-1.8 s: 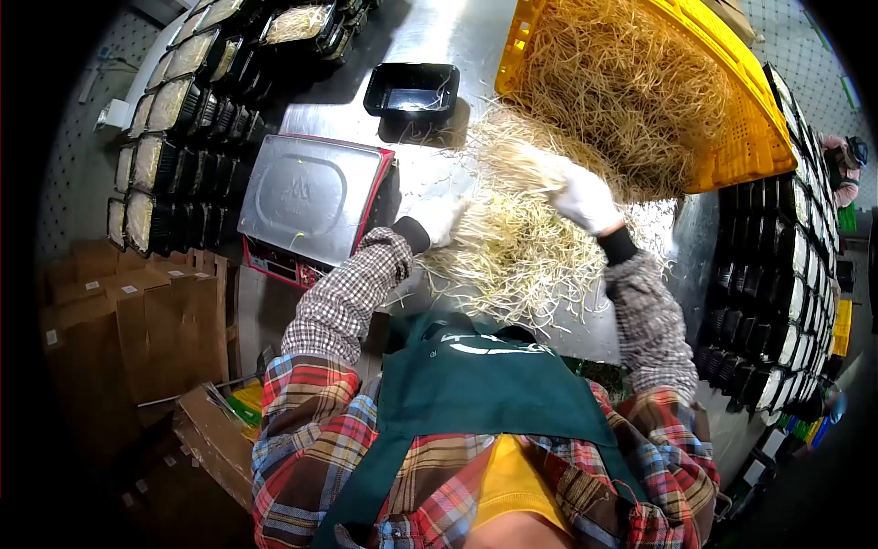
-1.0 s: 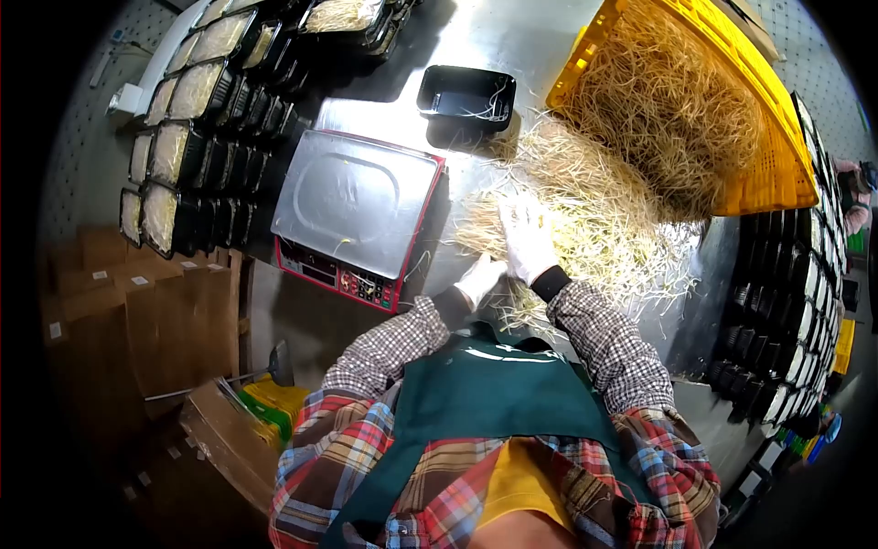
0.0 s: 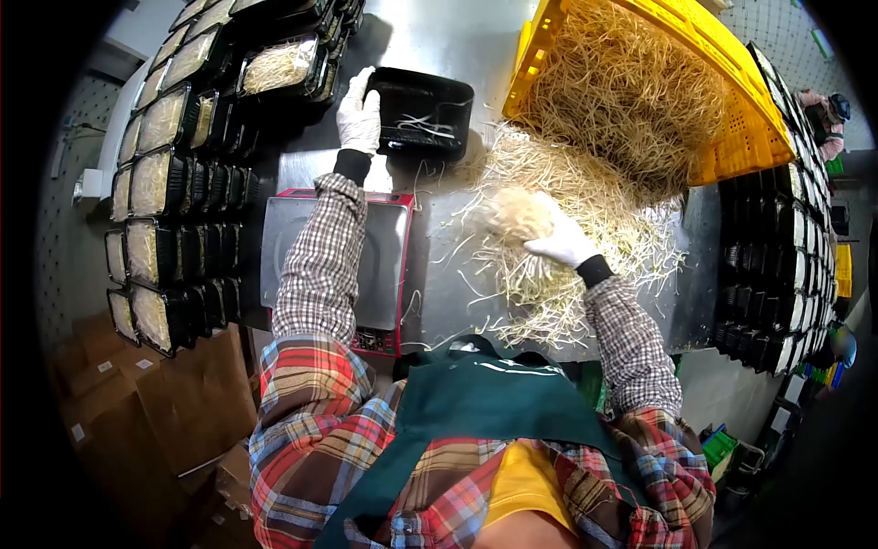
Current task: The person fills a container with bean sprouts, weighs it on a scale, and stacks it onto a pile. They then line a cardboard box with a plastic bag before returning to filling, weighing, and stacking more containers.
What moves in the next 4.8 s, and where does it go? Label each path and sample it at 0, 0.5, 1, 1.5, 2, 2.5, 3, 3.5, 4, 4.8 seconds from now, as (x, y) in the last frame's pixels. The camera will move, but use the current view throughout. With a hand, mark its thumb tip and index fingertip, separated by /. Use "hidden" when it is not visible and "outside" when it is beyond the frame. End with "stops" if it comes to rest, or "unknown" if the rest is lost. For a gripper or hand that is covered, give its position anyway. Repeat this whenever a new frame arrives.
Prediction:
black plastic tray: (418, 113) (556, 186) (358, 258) (337, 253) (340, 261) (341, 258) (338, 259) (334, 264) (341, 259) (320, 279)
handful of bean sprouts: (519, 215) (615, 213) (366, 250) (335, 253) (329, 266) (344, 264) (343, 262) (332, 270) (344, 264) (313, 285)
small tuft of bean sprouts: hidden hidden hidden hidden hidden hidden (438, 147) (409, 135) stops
left hand: (376, 92)/(372, 68) (526, 193)/(534, 151) (327, 271)/(308, 227) (321, 276)/(303, 232) (300, 246)/(296, 222) (345, 247)/(341, 224) (332, 259)/(327, 233) (331, 296)/(313, 232) (361, 279)/(351, 235) (300, 303)/(284, 259)
right hand: (529, 248)/(541, 193) (603, 219)/(603, 211) (326, 261)/(315, 245) (325, 270)/(297, 243) (324, 292)/(279, 247) (365, 261)/(364, 243) (461, 161)/(455, 150) (374, 284)/(357, 195) (392, 283)/(390, 273) (377, 253)/(349, 231)

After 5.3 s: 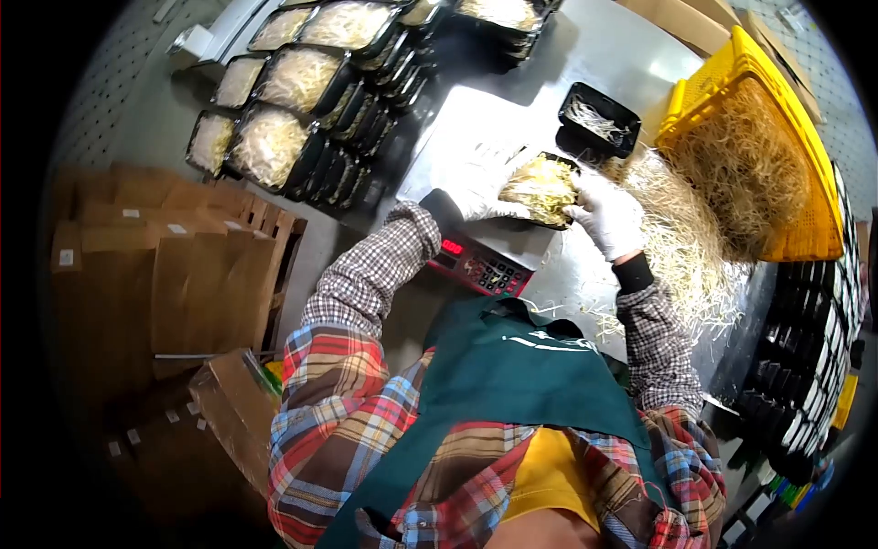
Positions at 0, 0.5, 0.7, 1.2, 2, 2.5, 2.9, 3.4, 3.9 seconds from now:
left hand: (526, 207)/(534, 149) (535, 214)/(544, 156) (542, 213)/(551, 165) (539, 217)/(551, 164) (522, 183)/(524, 144) (524, 185)/(531, 154) (507, 192)/(519, 162) (507, 190)/(520, 161) (422, 190)/(429, 171)
right hand: (570, 210)/(570, 176) (627, 225)/(643, 185) (560, 212)/(563, 179) (567, 221)/(587, 163) (560, 214)/(558, 202) (600, 212)/(607, 180) (614, 206)/(607, 194) (583, 192)/(581, 181) (658, 208)/(653, 215)

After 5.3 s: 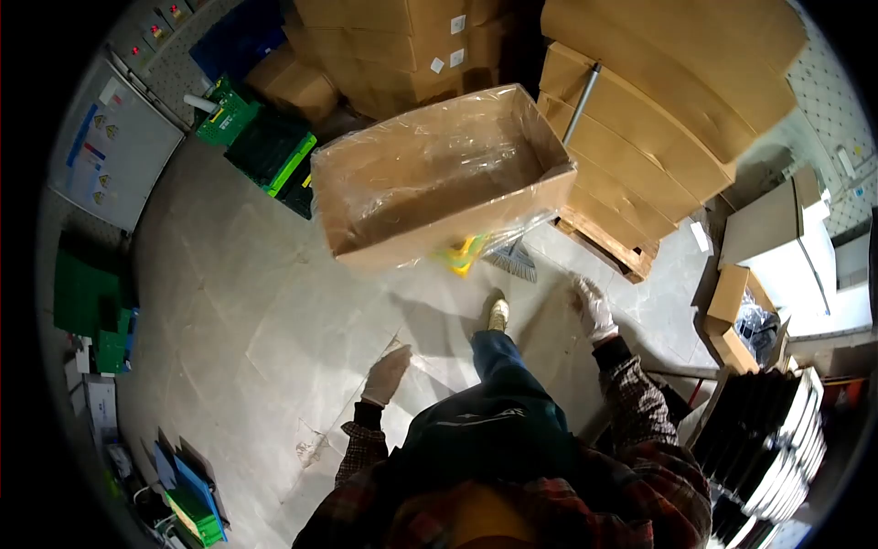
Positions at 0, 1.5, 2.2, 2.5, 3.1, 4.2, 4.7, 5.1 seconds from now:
stack of clear plastic lids: hidden (469, 146) (467, 148) (468, 158) (468, 157) (435, 185) (456, 178) (459, 181)
left hand: (406, 359)/(406, 346) (450, 144)/(449, 154) (444, 147)/(444, 160) (443, 151)/(444, 161) (442, 152)/(442, 162) (421, 180)/(422, 180) (442, 173)/(439, 178) (441, 184)/(435, 181)
right hand: (578, 281)/(570, 276) (486, 132)/(480, 116) (487, 133)/(482, 122) (490, 148)/(482, 141) (488, 114)/(486, 112) (494, 160)/(516, 146) (494, 167)/(495, 165) (502, 162)/(515, 166)

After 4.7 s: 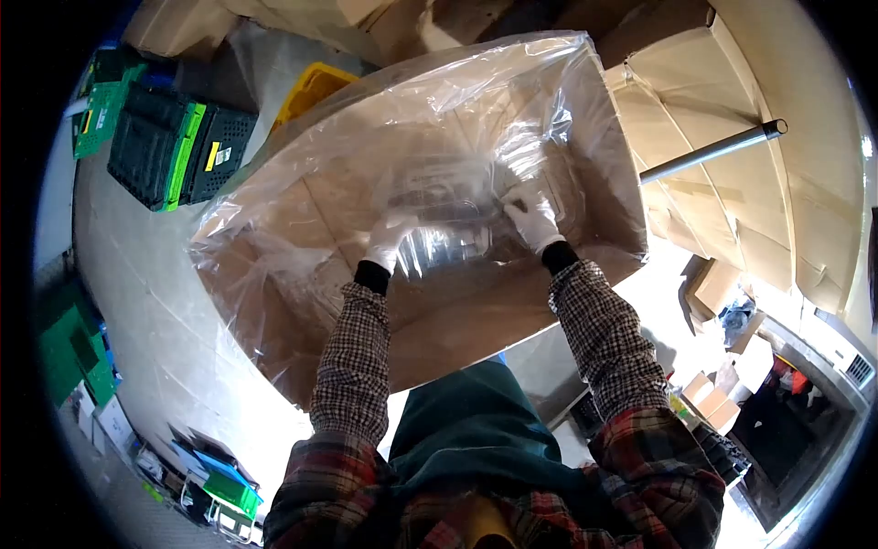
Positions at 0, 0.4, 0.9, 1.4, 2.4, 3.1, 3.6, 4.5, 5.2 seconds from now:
stack of clear plastic lids: (439, 217) (443, 218) (403, 240) (393, 258) (289, 344) (272, 405) (288, 382) (245, 432) (624, 516)
left hand: (414, 219)/(407, 208) (413, 234)/(399, 212) (368, 240)/(377, 230) (342, 271)/(351, 256) (260, 363)/(272, 335) (268, 413)/(276, 385) (277, 398)/(288, 372) (235, 420)/(238, 419) (619, 495)/(630, 476)
right hand: (510, 205)/(509, 195) (526, 197)/(544, 196) (536, 222)/(528, 213) (451, 218)/(433, 213) (397, 162)/(398, 157) (380, 216)/(375, 216) (347, 302)/(355, 281) (440, 235)/(435, 228) (617, 520)/(626, 506)

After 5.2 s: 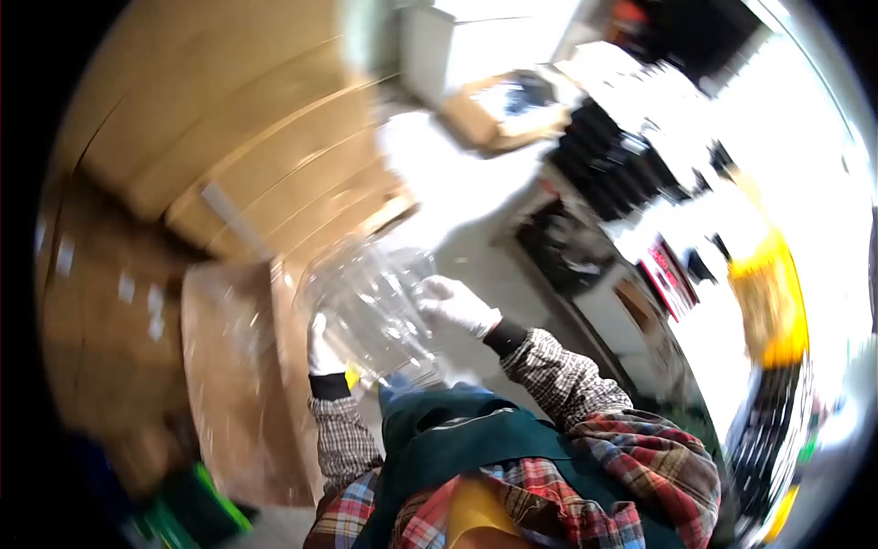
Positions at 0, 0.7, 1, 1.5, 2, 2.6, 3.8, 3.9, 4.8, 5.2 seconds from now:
black plastic tray: hidden (760, 255) (744, 253) (722, 252) (720, 271) stops
stack of clear plastic lids: (373, 309) (719, 277) (757, 242) (759, 211) (733, 224) (716, 251) (715, 241) stops
clear plastic lid: hidden hidden hidden hidden hidden hidden (739, 229) (752, 228) (708, 256) (702, 264)
left hand: (321, 320)/(340, 300) (722, 245)/(722, 244) (759, 219)/(757, 220) (756, 198)/(753, 199) (731, 203)/(729, 205) (719, 230)/(716, 225) (744, 218)/(738, 224) (756, 221)/(751, 227) (702, 232)/(699, 230) (700, 238)/(699, 236)
right hand: (420, 310)/(415, 295) (734, 301)/(730, 288) (765, 277)/(765, 260) (727, 272)/(724, 276) (733, 294)/(734, 296) (736, 300)/(737, 296) (755, 299)/(753, 296) (761, 292)/(757, 289) (722, 258)/(721, 258) (712, 263)/(708, 266)

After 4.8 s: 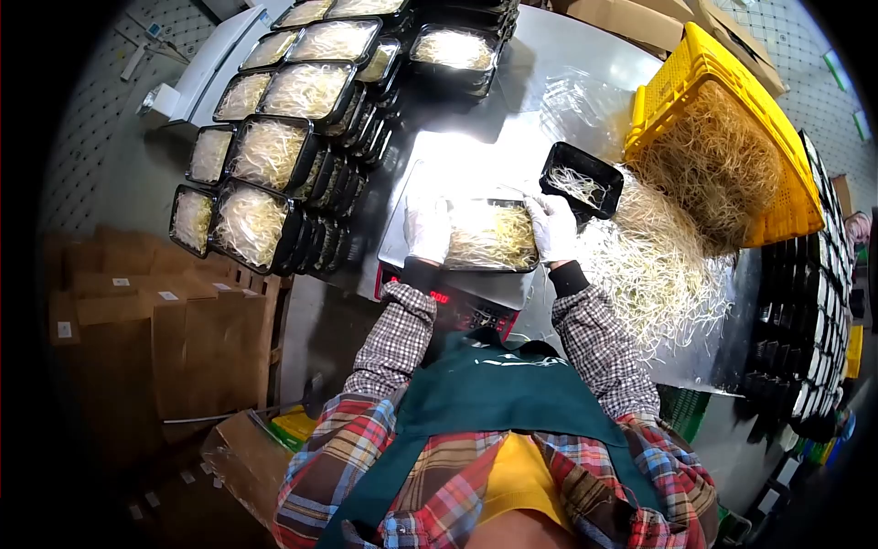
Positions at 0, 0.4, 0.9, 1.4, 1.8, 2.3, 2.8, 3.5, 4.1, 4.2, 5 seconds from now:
black plastic tray: (483, 235) (485, 243) (484, 239) (459, 28) (449, 23) (454, 20) (453, 26) (458, 20) (460, 25) (460, 25) hidden
black plastic tray: (580, 180) (580, 180) (580, 180) (580, 180) (580, 180) (580, 180) (580, 180) (583, 183) (576, 183) (577, 181) (555, 112)
handful of bean sprouts: (486, 236) (486, 243) (485, 238) (457, 24) (450, 20) (461, 17) (458, 22) (465, 19) (460, 21) (460, 21) hidden
small tuft of bean sprouts: (576, 184) (576, 184) (576, 184) hidden hidden hidden hidden (594, 186) (574, 187) (576, 185) (563, 124)
clear plastic lid: (480, 229) (485, 242) (483, 236) (457, 23) (448, 18) (456, 16) (454, 22) (460, 17) (459, 20) (459, 20) hidden
left hand: (441, 200)/(440, 194) (445, 211)/(451, 201) (443, 251)/(434, 248) (431, 138)/(419, 111) (481, 42)/(471, 13) (479, 34)/(470, 12) (481, 38)/(470, 19) (479, 25)/(472, 12) (580, 201)/(583, 197) (583, 205)/(581, 202) (583, 163)/(591, 155)
right hand: (528, 201)/(532, 197) (525, 210)/(527, 211) (520, 260)/(526, 255) (489, 38)/(489, 41) (495, 65)/(491, 72) (487, 78)/(489, 82) (510, 97)/(514, 84) (554, 146)/(557, 131) (642, 278)/(640, 272) (644, 298)/(646, 289) (687, 300)/(689, 292)

